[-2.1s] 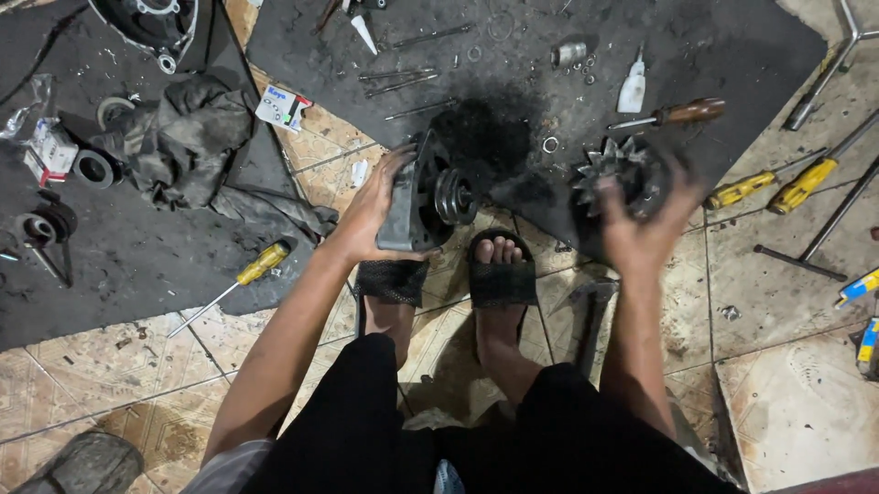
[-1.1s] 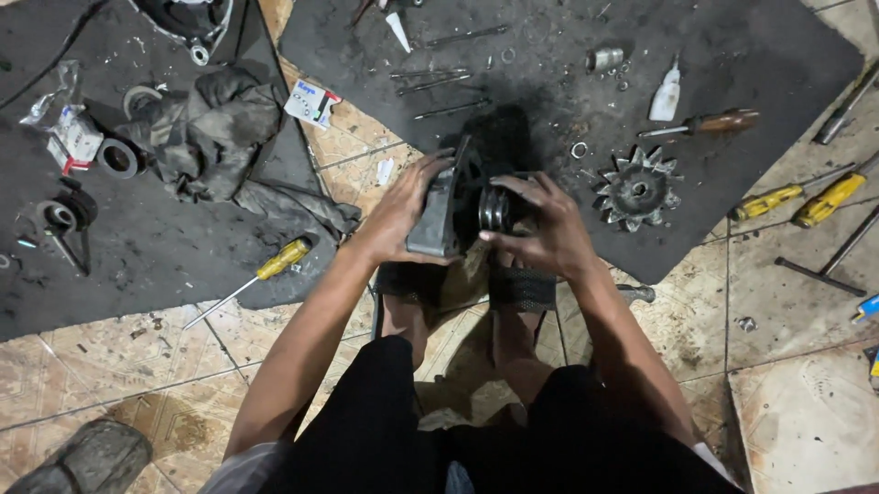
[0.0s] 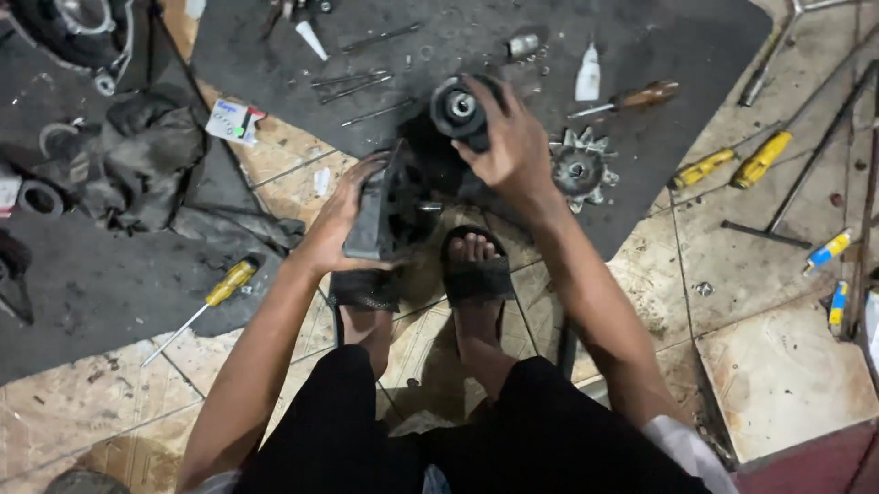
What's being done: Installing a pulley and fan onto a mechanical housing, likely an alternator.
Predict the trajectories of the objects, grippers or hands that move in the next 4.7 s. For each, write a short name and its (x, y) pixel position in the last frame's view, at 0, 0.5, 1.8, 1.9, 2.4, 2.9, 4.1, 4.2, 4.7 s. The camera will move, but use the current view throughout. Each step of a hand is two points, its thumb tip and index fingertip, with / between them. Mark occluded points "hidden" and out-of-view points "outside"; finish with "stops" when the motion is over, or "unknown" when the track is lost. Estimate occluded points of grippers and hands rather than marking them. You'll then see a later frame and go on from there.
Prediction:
black belt pulley: (463, 107) (455, 109) (455, 109) (455, 109) (454, 114) (462, 116) (467, 204) (466, 205) (473, 204)
metal alternator fan: (580, 169) (563, 163) (401, 204) stops
right hand: (459, 146)/(467, 78) (543, 205)/(582, 119) (393, 240)/(422, 176) (398, 245)/(417, 180) (463, 163)/(449, 84) (442, 155)/(468, 114) (485, 224)/(478, 214) (475, 229)/(475, 214) (510, 215)/(509, 216)

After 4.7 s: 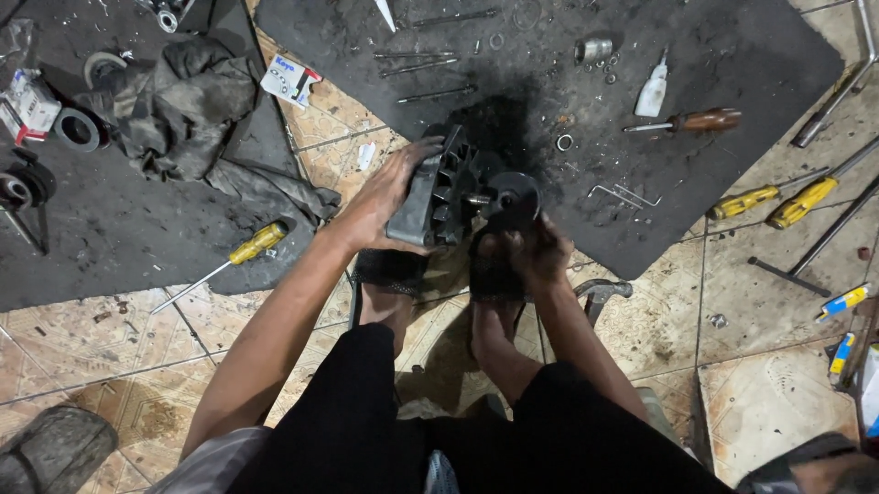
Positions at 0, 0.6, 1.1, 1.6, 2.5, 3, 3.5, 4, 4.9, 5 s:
black belt pulley: (511, 200) (532, 200) (534, 202) (527, 199) (502, 198) (488, 189) (483, 196) stops
right hand: (544, 219)/(543, 220) (574, 218)/(563, 213) (575, 223)/(577, 231) (550, 214)/(548, 194) (487, 224)/(507, 203) (486, 225)/(496, 203) (470, 229)/(495, 204) (473, 227)/(491, 205) (472, 225)/(494, 215) (472, 224)/(497, 210)

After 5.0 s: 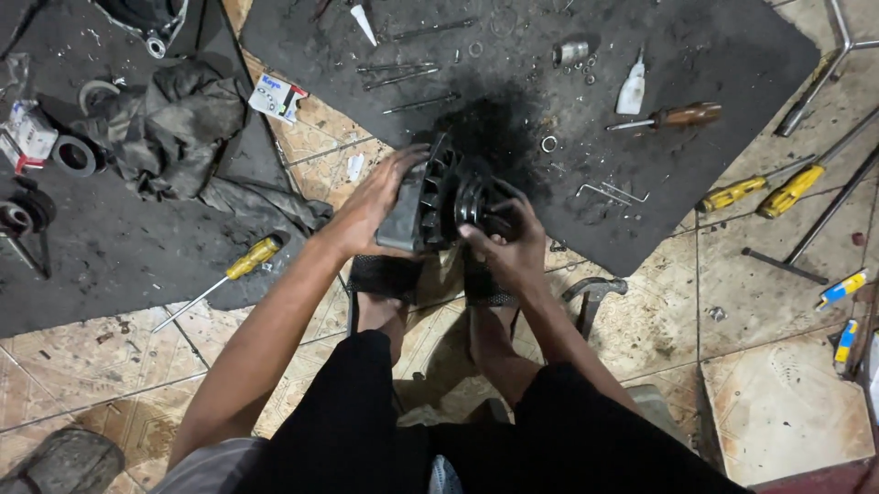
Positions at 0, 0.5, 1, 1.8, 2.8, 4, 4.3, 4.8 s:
left hand: (424, 269)/(428, 152) (430, 267)/(431, 154) (424, 267)/(430, 157) (428, 248)/(425, 154) (425, 260)/(429, 151) (422, 263)/(428, 149) stops
right hand: (464, 229)/(488, 214) (455, 230)/(487, 207) (464, 231)/(494, 202) (456, 233)/(476, 174) (449, 195)/(468, 194) (479, 193)/(494, 186) (474, 226)/(454, 207) (454, 224)/(475, 181)

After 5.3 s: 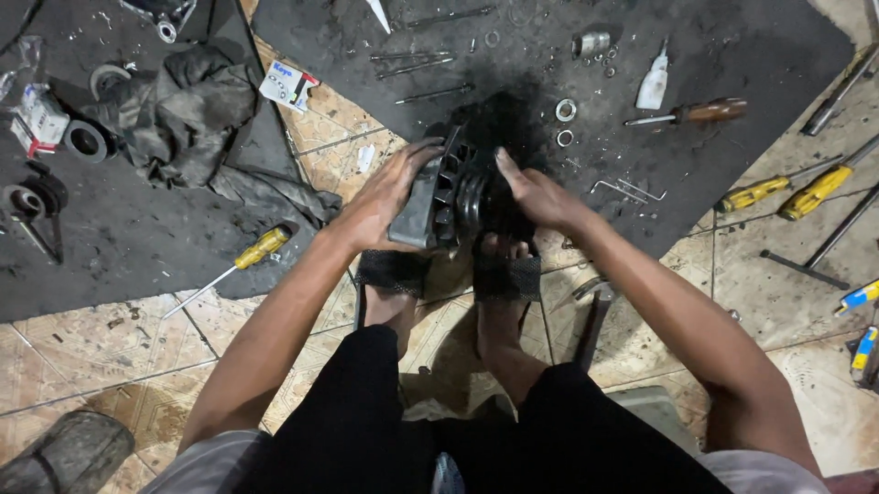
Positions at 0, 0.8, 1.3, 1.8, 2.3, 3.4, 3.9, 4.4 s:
silver shaft nut: (566, 110) (566, 110) (566, 110) (566, 110) (566, 110) (558, 117) (491, 204) (487, 205)
right hand: (491, 154)/(497, 197) (468, 175)/(493, 229) (464, 234)/(484, 169) (467, 225)/(494, 173) (480, 239)/(473, 180) (561, 134)/(570, 102) (489, 216)/(498, 193) (482, 212)/(491, 197)

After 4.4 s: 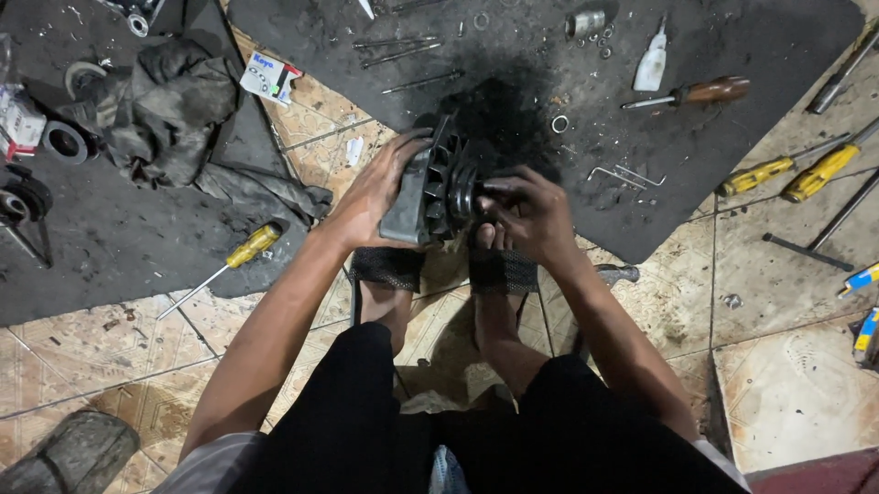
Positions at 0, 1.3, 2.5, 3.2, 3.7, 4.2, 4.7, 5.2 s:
silver shaft nut: (482, 196) hidden (501, 185) (494, 184) (489, 184) (488, 184) (489, 184) hidden
chrome socket: (585, 22) (566, 99) (559, 93) stops
left hand: (429, 255)/(430, 139) (431, 247)/(428, 140) (438, 242)/(428, 136) (444, 243)/(432, 133) (441, 242)/(429, 133) (442, 242)/(430, 134) (444, 245)/(432, 134) (438, 249)/(429, 137)
right hand: (478, 203)/(487, 188) (560, 116)/(583, 72) (495, 199)/(497, 182) (492, 204)/(489, 178) (487, 201)/(492, 176) (487, 197)/(492, 175) (481, 204)/(491, 179) (543, 134)/(562, 126)

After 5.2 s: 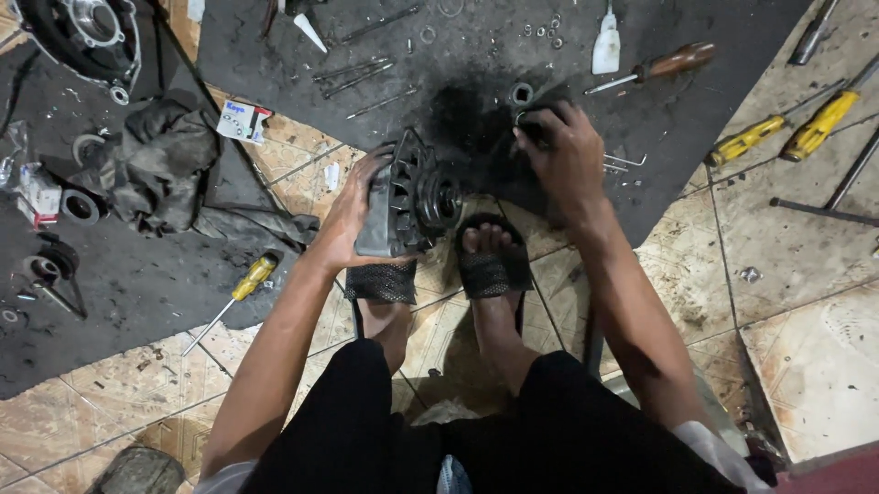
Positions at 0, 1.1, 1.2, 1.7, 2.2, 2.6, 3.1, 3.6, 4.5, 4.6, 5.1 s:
grey alternator housing: (378, 203) (377, 207) (378, 207) (379, 207) (392, 193) (393, 189) (385, 189) stops
black belt pulley: (439, 198) (436, 199) (436, 198) (437, 199) (445, 189) (453, 185) (440, 186) stops
metal alternator fan: (407, 192) (406, 194) (406, 194) (408, 195) (416, 185) (420, 179) (410, 180) stops
silver shaft nut: hidden (458, 204) (457, 205) (456, 204) (465, 194) (466, 190) (467, 186) (461, 188) (488, 182) (489, 182) (470, 183)
right hand: (512, 134)/(529, 123) (457, 214)/(461, 193) (459, 214)/(461, 193) (455, 215)/(455, 202) (460, 206)/(460, 181) (517, 175)/(525, 145) (459, 206)/(468, 175) (454, 207)/(462, 176) (507, 179)/(489, 166) (508, 182)/(491, 164) (468, 203)/(481, 188)

